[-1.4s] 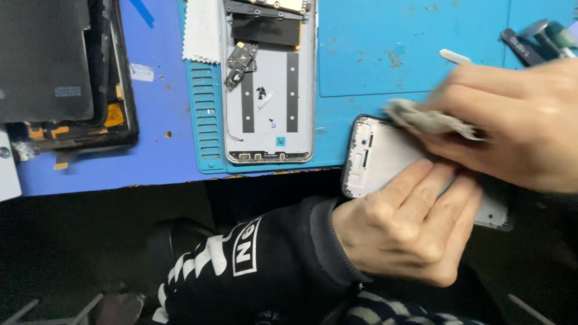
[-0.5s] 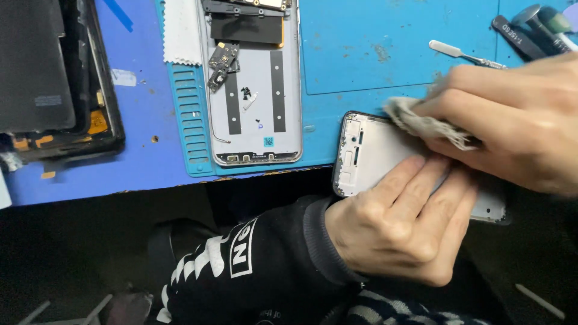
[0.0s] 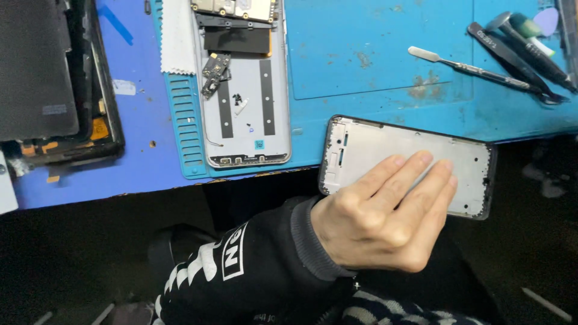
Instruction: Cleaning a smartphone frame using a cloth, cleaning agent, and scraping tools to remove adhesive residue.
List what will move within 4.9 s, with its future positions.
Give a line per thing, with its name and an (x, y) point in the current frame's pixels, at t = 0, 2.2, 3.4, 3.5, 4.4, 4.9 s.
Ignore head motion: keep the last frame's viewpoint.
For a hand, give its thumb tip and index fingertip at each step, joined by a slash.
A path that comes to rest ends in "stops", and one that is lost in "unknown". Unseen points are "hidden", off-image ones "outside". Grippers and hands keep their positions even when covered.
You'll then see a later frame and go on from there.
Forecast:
metal spatula scraper: (474, 71) hidden (490, 137) (494, 138) (484, 146) (491, 148)
black-edged silver phone frame: (407, 167) (402, 156) stops
left hand: (434, 198)/(443, 174) (437, 190)/(436, 160) (438, 191)/(444, 161) stops

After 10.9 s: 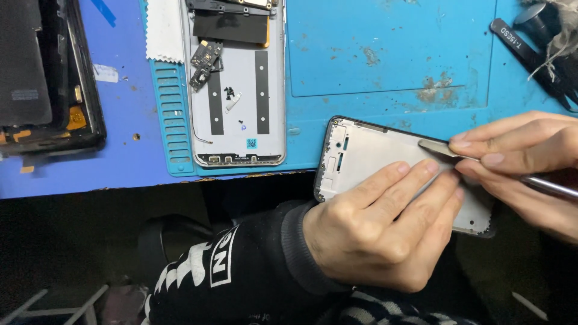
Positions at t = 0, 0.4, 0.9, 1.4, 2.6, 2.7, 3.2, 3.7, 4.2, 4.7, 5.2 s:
metal spatula scraper: (510, 174) (513, 172) (507, 177) (513, 182) (527, 169) (544, 156) (508, 167) (507, 172) (514, 169) (516, 166) (521, 161)
right hand: (471, 166)/(495, 150) (472, 166)/(491, 154) (462, 168)/(488, 156) (462, 167)/(489, 159) (470, 156)/(504, 149) (495, 155)/(529, 143) (461, 159)/(491, 145) (464, 162)/(488, 149) (469, 159)/(499, 151) (473, 157)/(507, 146) (478, 154)/(505, 144)

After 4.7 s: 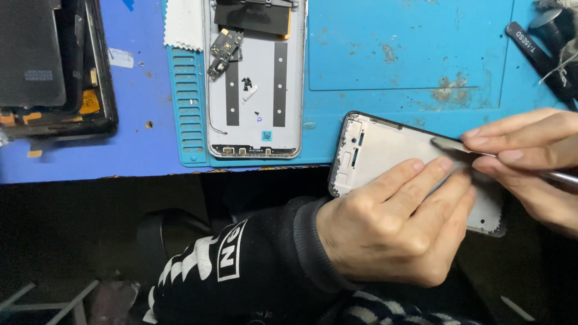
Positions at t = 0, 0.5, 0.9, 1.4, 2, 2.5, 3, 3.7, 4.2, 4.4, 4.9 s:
metal spatula scraper: (526, 167) (530, 162) (548, 151) (534, 153) (566, 129) (502, 173) (494, 161) (491, 160) (485, 156) (490, 160) (487, 161)
left hand: (457, 216)/(463, 183) (455, 217)/(462, 185) (452, 220)/(459, 185) (457, 217)/(466, 186) (450, 218)/(457, 180) (440, 214)/(442, 181) (442, 215)/(445, 181) (450, 215)/(446, 183) (448, 213)/(444, 183) (448, 214)/(447, 180) (443, 214)/(440, 182)
right hand: (482, 157)/(518, 147) (487, 154)/(516, 145) (512, 147)/(537, 131) (486, 143)/(510, 126) (539, 140)/(529, 143) (461, 153)/(469, 149) (454, 148)/(460, 143) (444, 155)/(463, 144) (444, 154)/(462, 142) (442, 152)/(463, 142) (439, 154)/(457, 145)

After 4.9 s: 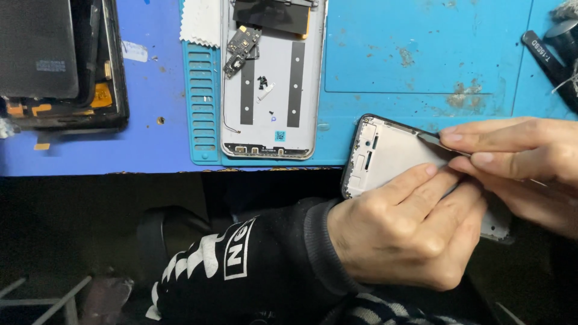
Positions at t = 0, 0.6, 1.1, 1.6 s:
metal spatula scraper: (507, 169) (505, 166) (530, 142) (507, 170)
right hand: (455, 159)/(477, 150) (455, 157)/(478, 148) (488, 151)/(512, 142) (463, 160)/(481, 151)

